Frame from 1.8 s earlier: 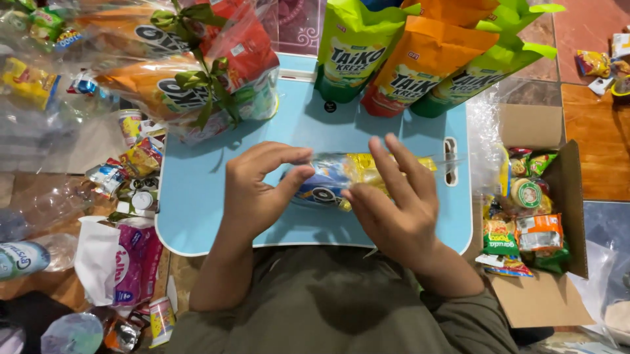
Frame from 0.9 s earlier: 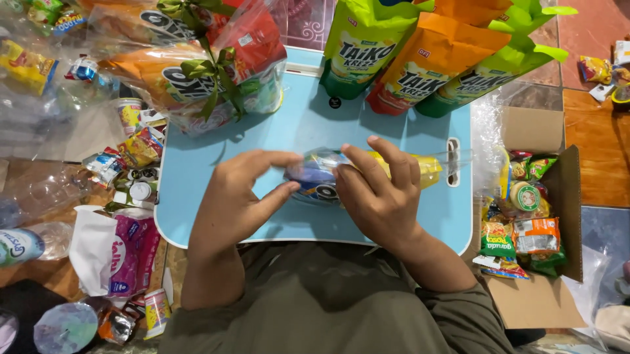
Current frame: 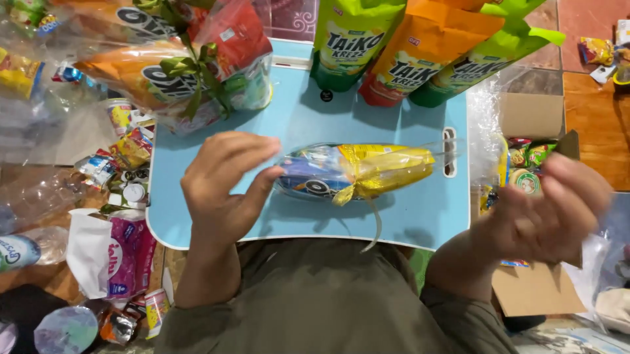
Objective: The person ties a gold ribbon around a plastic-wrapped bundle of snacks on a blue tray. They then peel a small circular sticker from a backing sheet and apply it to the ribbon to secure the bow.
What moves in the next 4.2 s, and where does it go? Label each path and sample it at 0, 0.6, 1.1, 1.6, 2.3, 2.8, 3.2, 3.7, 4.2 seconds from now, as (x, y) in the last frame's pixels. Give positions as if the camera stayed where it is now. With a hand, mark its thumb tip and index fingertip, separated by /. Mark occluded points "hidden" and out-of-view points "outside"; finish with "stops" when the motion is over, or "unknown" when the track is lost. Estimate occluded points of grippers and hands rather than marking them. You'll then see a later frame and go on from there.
plastic-wrapped blue and yellow snack bundle: (352, 171) (356, 175) (353, 170) (350, 169) (360, 170) (359, 170) (362, 162) (366, 160) (368, 163)
left hand: (287, 168)/(275, 150) (295, 167)/(295, 165) (244, 166)/(279, 144) (268, 170)/(264, 163) (293, 178)/(281, 141) (277, 158)/(265, 146) (379, 190)/(386, 194) (407, 147)/(402, 154) (406, 159)/(408, 159)
right hand: (509, 185)/(547, 185) (434, 161)/(462, 132) (476, 163)/(507, 149) (430, 167)/(451, 137) (437, 172)/(466, 130) (470, 165)/(507, 130) (441, 166)/(434, 157) (435, 143)/(428, 154) (455, 143)/(455, 154)

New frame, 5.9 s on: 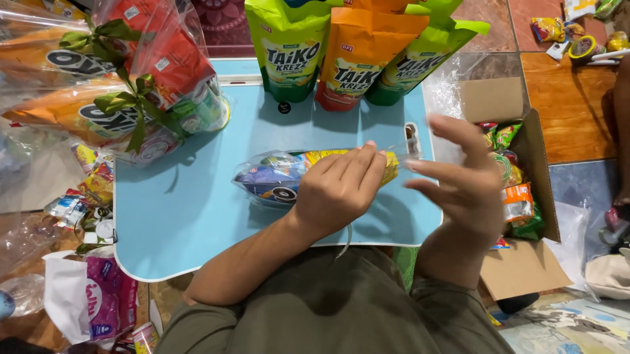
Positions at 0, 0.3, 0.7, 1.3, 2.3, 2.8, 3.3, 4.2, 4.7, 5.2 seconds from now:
gold ribbon: hidden hidden (320, 190) (321, 193) (321, 195) (322, 190) (333, 198) (327, 189) (321, 194) (321, 194)
left hand: (377, 159)/(375, 150) (378, 156)/(386, 153) (299, 159)/(301, 145) (271, 175)/(269, 150) (263, 188)/(264, 187) (291, 168)/(286, 165) (311, 180)/(312, 165) (311, 190)/(311, 184) (276, 184)/(277, 174) (249, 196)/(229, 145)
right hand: (415, 188)/(424, 165) (396, 147)/(394, 159) (398, 164)/(398, 157) (406, 169)/(400, 157) (396, 178)/(407, 163) (367, 173)/(355, 159) (353, 181)/(347, 172) (337, 178)/(348, 176) (390, 157)/(386, 150) (406, 167)/(418, 118)

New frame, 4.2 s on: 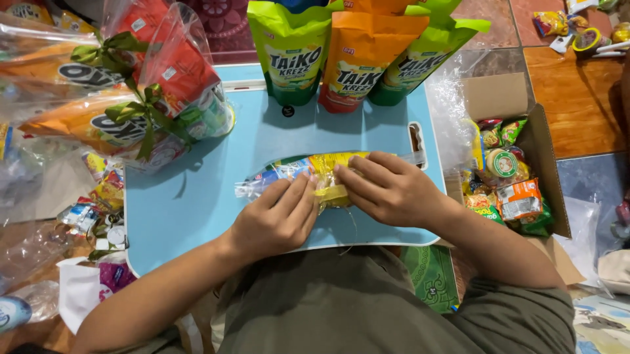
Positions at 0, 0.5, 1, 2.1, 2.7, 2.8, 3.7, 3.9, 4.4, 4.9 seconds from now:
plastic-wrapped blue and yellow snack bundle: (319, 179) (320, 181) (320, 181) (319, 171) (310, 168) (314, 170) (310, 173) (313, 174) (303, 175) (305, 175)
gold ribbon: (328, 193) (322, 198) (322, 198) (320, 187) (316, 184) (315, 189) (319, 188) (322, 188) (311, 188) (318, 180)
left hand: (312, 195)/(312, 188) (277, 189)/(278, 179) (251, 202)/(231, 151) (291, 207)/(277, 153) (287, 201)/(265, 154) (291, 206)/(267, 153) (283, 201)/(281, 190) (283, 203)/(284, 194) (276, 205)/(275, 190) (280, 212)/(276, 200)
right hand: (338, 182)/(349, 180) (390, 159)/(386, 153) (407, 169)/(419, 120) (356, 201)/(355, 145) (353, 184)/(394, 168) (324, 192)/(325, 194) (331, 171)/(333, 184) (329, 173)/(334, 182) (325, 188)/(325, 179) (327, 179)/(331, 187)

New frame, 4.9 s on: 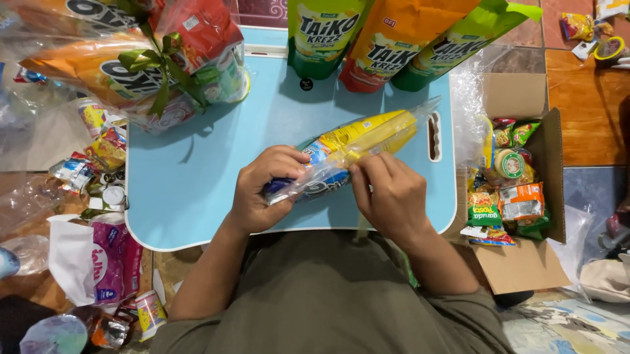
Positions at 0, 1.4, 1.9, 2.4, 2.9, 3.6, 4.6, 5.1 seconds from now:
left hand: (304, 190)/(301, 177) (291, 169)/(294, 156) (290, 166)/(293, 155) (292, 168)/(296, 154) (320, 213)/(323, 218) (345, 181)/(369, 163) (350, 199)/(372, 167) (345, 186)/(363, 177)
right hand: (356, 161)/(358, 169) (349, 156)/(346, 159) (352, 155)/(349, 162) (350, 160)/(349, 161) (375, 170)/(370, 152) (356, 189)/(373, 177) (374, 200)/(380, 192) (387, 176)/(386, 160)

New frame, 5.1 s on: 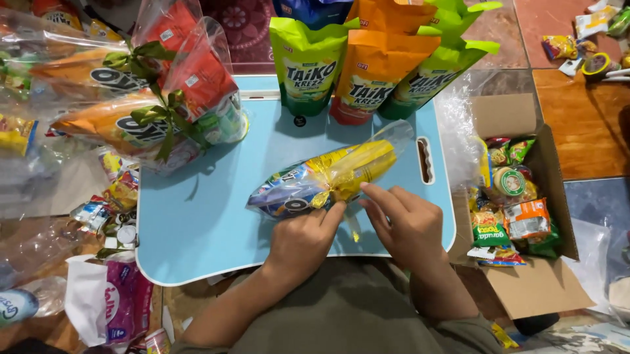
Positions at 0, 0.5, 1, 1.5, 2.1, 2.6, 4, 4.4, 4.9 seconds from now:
left hand: (328, 210)/(345, 201) (334, 207)/(326, 220) (334, 214)/(333, 217) (324, 213)/(321, 229) (316, 211)/(320, 201) (311, 211)/(331, 187) (324, 182)/(324, 181) (323, 183)/(324, 180) (318, 181)/(317, 181)
right hand: (363, 199)/(360, 184) (351, 177)/(331, 177) (340, 182)/(329, 185) (327, 184)/(332, 190) (347, 191)/(349, 186) (359, 200)/(358, 195) (363, 203)/(363, 201) (366, 202)/(365, 200) (356, 219)/(375, 199)

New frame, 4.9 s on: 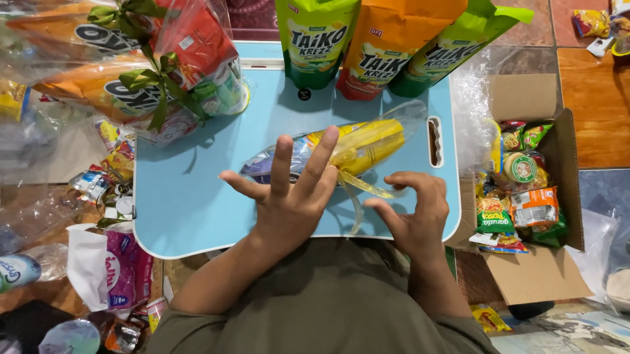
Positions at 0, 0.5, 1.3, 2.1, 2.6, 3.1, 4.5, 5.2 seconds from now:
gold ribbon: (343, 177) (356, 181) (337, 172) (333, 174) (326, 172) (324, 172) (318, 172) (326, 167)
left hand: (328, 160)/(326, 160) (342, 166)/(340, 163) (331, 174)/(334, 180) (319, 199)/(330, 187) (311, 200)/(316, 192) (310, 193)/(309, 191) (305, 188)/(301, 195) (298, 182)/(302, 188)
right hand: (367, 202)/(389, 182) (375, 201)/(398, 168) (391, 182)/(386, 177) (371, 181)/(371, 173) (336, 157)/(343, 174) (329, 168)/(340, 173) (325, 165)/(326, 177) (344, 194)/(370, 162)

